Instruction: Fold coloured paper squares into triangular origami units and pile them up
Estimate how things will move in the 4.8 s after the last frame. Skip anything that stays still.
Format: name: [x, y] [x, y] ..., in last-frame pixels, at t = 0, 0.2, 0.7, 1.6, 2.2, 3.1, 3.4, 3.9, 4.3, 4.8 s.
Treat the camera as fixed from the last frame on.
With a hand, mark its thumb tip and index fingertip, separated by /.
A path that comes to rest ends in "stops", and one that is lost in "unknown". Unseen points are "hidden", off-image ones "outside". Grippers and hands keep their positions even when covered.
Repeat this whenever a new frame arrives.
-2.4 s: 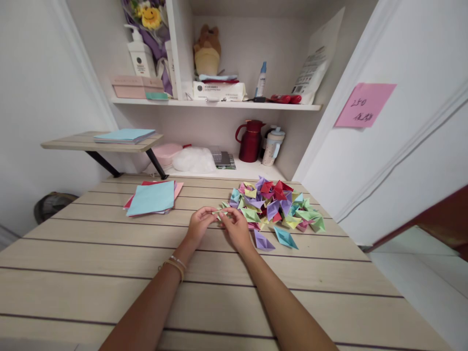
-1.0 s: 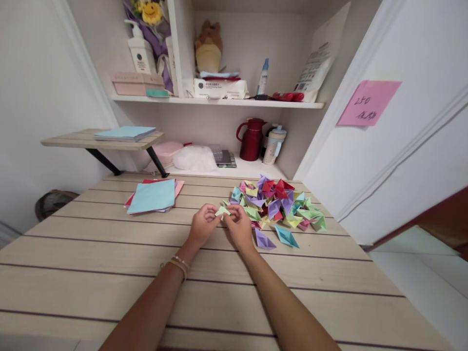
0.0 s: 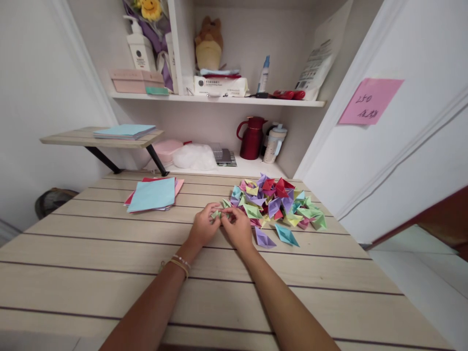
left hand: [221, 218]/[222, 207] [219, 218]/[221, 206] [219, 218]/[218, 201] [218, 218]/[214, 196] [216, 214]/[210, 195] [216, 214]/[212, 196] [221, 213]/[215, 200] [220, 212]/[217, 203] stops
right hand: [225, 216]/[222, 213] [223, 216]/[221, 211] [224, 217]/[222, 209] [227, 215]/[221, 209] [226, 215]/[223, 210] [226, 214]/[224, 208] [228, 210]/[229, 202] [229, 213]/[230, 202] [231, 214]/[226, 206] [231, 213]/[226, 210]

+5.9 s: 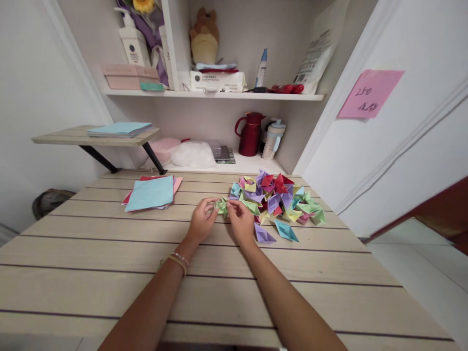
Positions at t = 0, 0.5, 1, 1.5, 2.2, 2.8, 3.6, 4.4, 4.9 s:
right hand: [229, 205]/[227, 203] [226, 212]/[227, 202] [229, 209]/[229, 203] [231, 206]/[231, 203] [228, 213]/[227, 209] [227, 210]/[226, 208] [224, 209]/[222, 216] [225, 208]/[221, 204] [222, 210]/[219, 206]

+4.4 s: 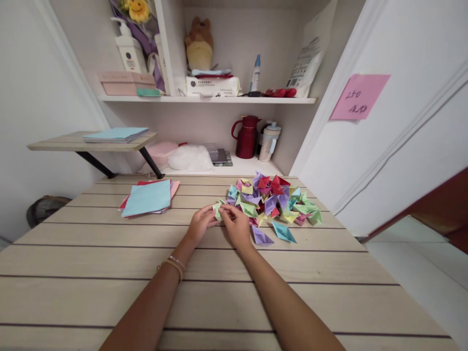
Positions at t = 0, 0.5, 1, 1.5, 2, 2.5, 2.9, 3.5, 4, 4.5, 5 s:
light green origami paper unit: [218, 211] [214, 211] [212, 208] [209, 203] [209, 205] [213, 217] [215, 216] [217, 217] [214, 214] [224, 193] [255, 183]
left hand: [217, 211]/[219, 205] [218, 212]/[215, 211] [215, 208]/[211, 212] [204, 201]/[204, 204] [205, 201]/[209, 199] [216, 212]/[218, 206] [217, 213]/[216, 206] [217, 214]/[215, 209] [212, 212]/[211, 207] [195, 202]/[192, 195] [163, 204]/[163, 200]
right hand: [222, 211]/[219, 207] [220, 213]/[217, 209] [215, 216]/[212, 219] [220, 212]/[220, 205] [220, 214]/[215, 212] [218, 213]/[219, 209] [219, 212]/[217, 211] [222, 215]/[220, 212] [222, 215]/[220, 207] [232, 207]/[228, 204] [269, 194]/[267, 186]

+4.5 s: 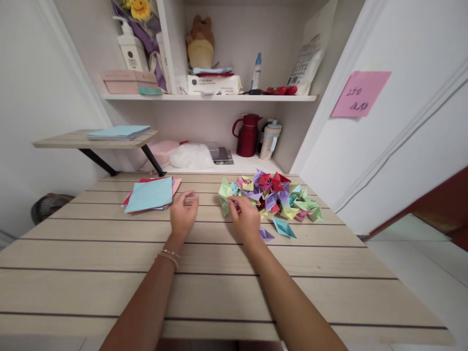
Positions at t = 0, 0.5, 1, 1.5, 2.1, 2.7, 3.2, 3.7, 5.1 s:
light green origami paper unit: [225, 190] [256, 180] hidden hidden hidden hidden hidden hidden hidden
light blue paper square: [151, 194] [147, 194] [153, 195] [154, 194] [154, 194] [153, 194] [152, 194] [153, 194] [216, 196]
left hand: [196, 198]/[194, 193] [165, 201]/[165, 198] [172, 200]/[167, 203] [173, 200]/[166, 200] [168, 199]/[166, 201] [172, 200]/[170, 200] [168, 199]/[167, 202] [169, 197]/[168, 200] [203, 204]/[202, 201]
right hand: [232, 203]/[229, 201] [269, 190]/[267, 183] [268, 193]/[266, 185] [255, 198]/[249, 192] [242, 203]/[236, 199] [229, 211]/[221, 208] [228, 212]/[221, 209] [228, 212]/[221, 209] [225, 206]/[225, 207]

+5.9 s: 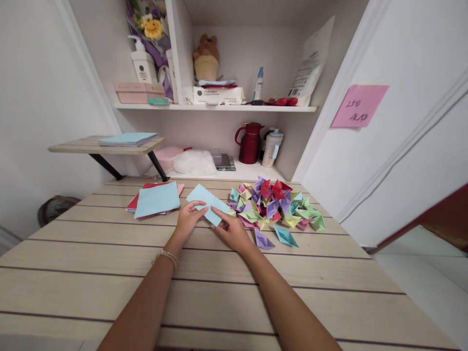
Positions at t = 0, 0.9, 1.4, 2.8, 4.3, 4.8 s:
light blue paper square: [209, 203] [211, 200] [212, 210] [217, 211] [215, 226] [211, 219]
left hand: [208, 210]/[204, 206] [211, 210]/[208, 219] [208, 208]/[208, 203] [216, 212]/[215, 206] [215, 214]/[216, 212] [211, 210]/[207, 206]
right hand: [215, 228]/[211, 211] [218, 219]/[215, 223] [217, 225]/[223, 200] [224, 210]/[221, 216] [226, 223]/[215, 215] [216, 226]/[215, 212]

